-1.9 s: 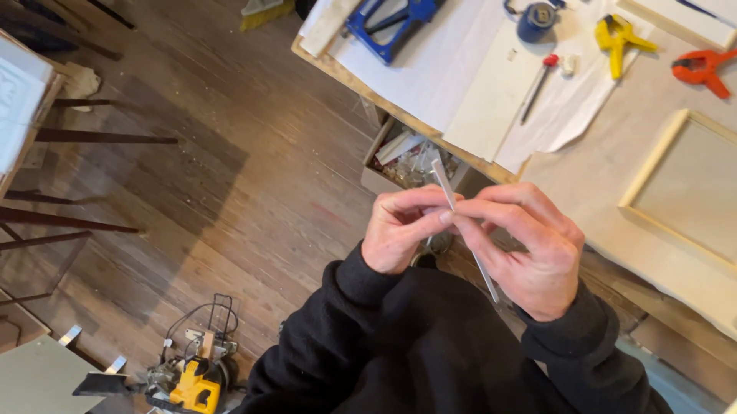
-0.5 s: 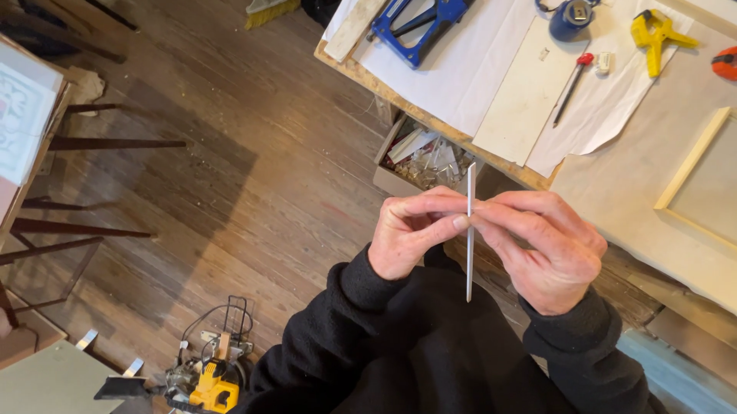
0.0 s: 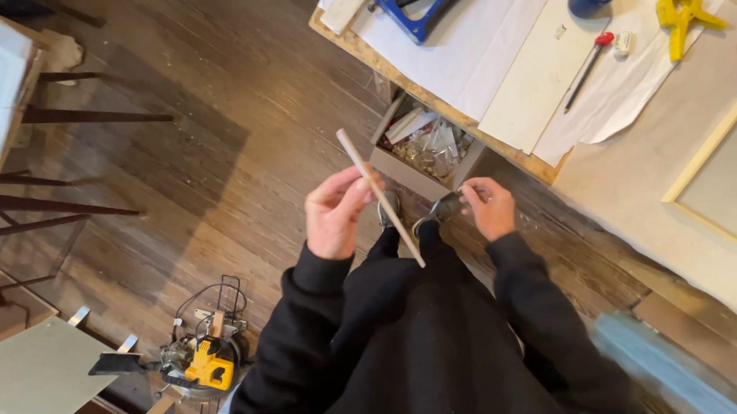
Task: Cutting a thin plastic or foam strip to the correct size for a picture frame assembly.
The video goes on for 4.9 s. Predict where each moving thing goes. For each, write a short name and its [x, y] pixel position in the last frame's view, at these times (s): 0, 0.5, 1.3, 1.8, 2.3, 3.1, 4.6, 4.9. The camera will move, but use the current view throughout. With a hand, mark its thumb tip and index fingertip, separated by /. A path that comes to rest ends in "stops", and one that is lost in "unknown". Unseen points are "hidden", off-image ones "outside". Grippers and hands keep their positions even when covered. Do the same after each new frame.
thin white spacer strip: [381, 198] [395, 202] [438, 192] [451, 203] [448, 201] [394, 202] [419, 158] [426, 157]
left hand: [366, 184]/[364, 166] [383, 189]/[383, 171] [438, 203]/[441, 188] [445, 202]/[451, 189] [439, 200]/[445, 188] [387, 200]/[389, 183] [453, 222]/[460, 204] [457, 220]/[464, 205]
right hand: [465, 189]/[466, 186] [480, 187]/[486, 184] [453, 217]/[456, 216] [457, 221]/[460, 216] [455, 220]/[456, 210] [475, 165]/[479, 162] [467, 239]/[473, 240] [469, 240]/[476, 235]

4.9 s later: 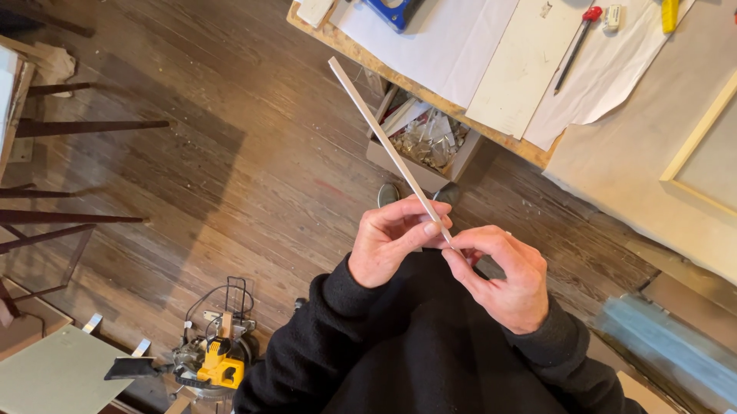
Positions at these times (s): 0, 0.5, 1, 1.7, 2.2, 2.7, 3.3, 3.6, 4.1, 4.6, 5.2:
thin white spacer strip: [400, 161] [396, 162] [394, 158] [399, 160] [404, 158] [409, 157] [411, 156] [410, 155] [405, 155] [409, 155] [415, 155]
left hand: [436, 224]/[443, 207] [434, 225]/[442, 207] [433, 222]/[441, 203] [440, 229]/[449, 212] [430, 222]/[440, 200] [434, 222]/[444, 200] [434, 218]/[443, 197] [433, 216]/[442, 196] [429, 215]/[437, 193] [432, 215]/[440, 193] [436, 214]/[444, 194]
right hand: [447, 245]/[452, 241] [446, 243]/[454, 241] [447, 243]/[453, 238] [454, 245]/[454, 251] [463, 260]/[464, 249] [463, 248]/[464, 251] [463, 245]/[464, 248] [461, 245]/[466, 245] [464, 244]/[460, 246] stops

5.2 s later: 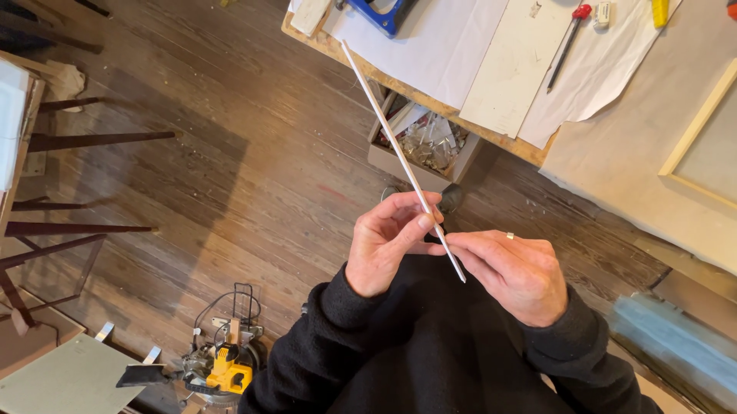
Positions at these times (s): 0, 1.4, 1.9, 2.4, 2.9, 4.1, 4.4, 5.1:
thin white spacer strip: [403, 161] [394, 159] [392, 160] [362, 179] [314, 201] [625, 325] outside outside
left hand: [428, 217]/[435, 197] [420, 214]/[428, 193] [418, 215]/[425, 196] [384, 217]/[393, 198] [344, 235]/[349, 216] [549, 314]/[585, 294] [710, 365]/outside outside
right hand: [459, 243]/[451, 243] [454, 240]/[448, 242] [446, 237]/[444, 236] [452, 165]/[450, 169] [451, 164]/[456, 161] [714, 380]/outside outside outside

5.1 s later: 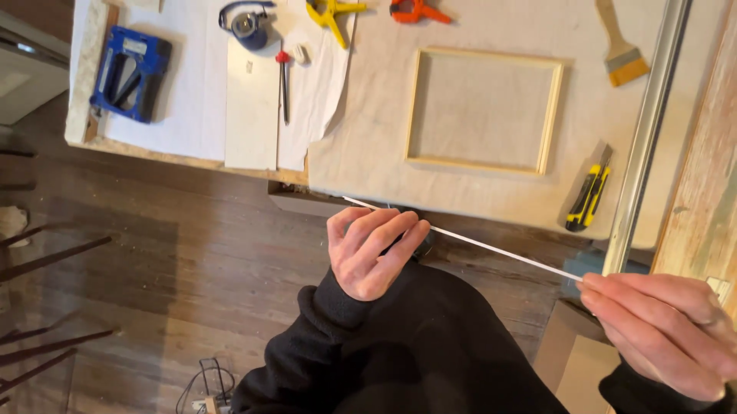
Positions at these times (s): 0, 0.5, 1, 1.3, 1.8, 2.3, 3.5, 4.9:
thin white spacer strip: [464, 238] [468, 191] [481, 143] [491, 141] [506, 140] [560, 128] [557, 167] [477, 149]
left hand: [418, 224]/[425, 223] [404, 166]/[411, 159] [470, 179]/[467, 137] [499, 144]/[506, 136] [514, 142]/[518, 135] [610, 163]/[631, 131] [529, 152]/[537, 138] [451, 152]/[456, 139]
right hand: [585, 289]/[588, 298] [605, 257]/[617, 257] [610, 188]/[617, 165] [615, 180]/[616, 157] [620, 176]/[622, 154] [656, 166]/[682, 150] [615, 203]/[600, 203] [509, 151]/[507, 150]

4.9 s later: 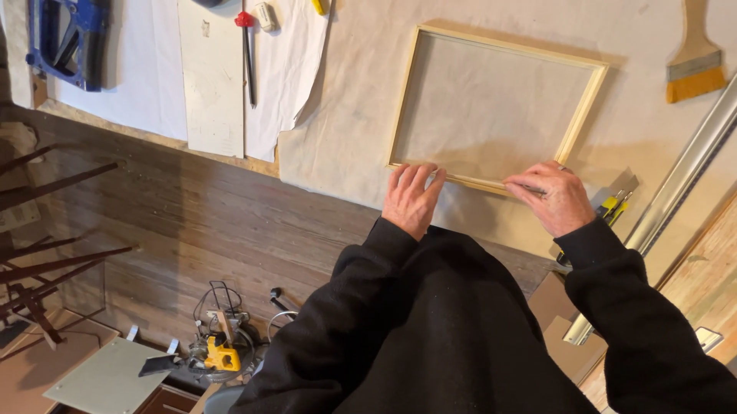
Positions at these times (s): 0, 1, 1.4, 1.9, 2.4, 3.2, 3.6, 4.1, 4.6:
left hand: [437, 183]/[445, 171] [444, 176]/[447, 179] [449, 169]/[447, 179] [445, 174]/[445, 178] [430, 171]/[427, 177] [410, 167]/[407, 172] [410, 173]/[404, 160] [410, 177]/[398, 157] [406, 180]/[393, 175]
right hand: [510, 187]/[508, 183] [504, 187]/[502, 182] [517, 200]/[521, 180] [524, 201]/[526, 190] [525, 200]/[526, 193] [528, 207]/[535, 198] [463, 192]/[466, 183] [415, 186]/[406, 169] [506, 214]/[499, 196]

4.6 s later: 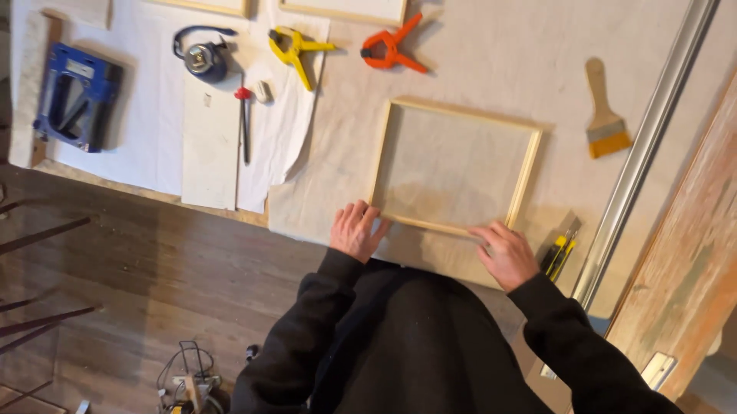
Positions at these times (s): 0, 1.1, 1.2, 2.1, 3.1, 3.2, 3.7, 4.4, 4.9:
thin white spacer strip: hidden outside outside outside [472, 10] [476, 1] [486, 184] [467, 268] [487, 273]
light wooden picture frame: [454, 170] [456, 183] [485, 177] [457, 179] [448, 183] stops
left hand: [389, 220]/[377, 215] [423, 220]/[385, 196] [430, 197]/[398, 164] [469, 141]/[467, 120] [452, 44]/[447, 37] [445, 31]/[446, 21] [403, 207]/[423, 197] [415, 288]/[415, 254] [422, 281]/[430, 262]
right hand: [478, 248]/[470, 232] [504, 204]/[525, 167] [508, 235]/[526, 202] [465, 242]/[445, 236] [514, 251]/[502, 239] [514, 254]/[502, 242] [558, 237]/[591, 202] [607, 328]/[589, 297] [624, 352]/[604, 310]

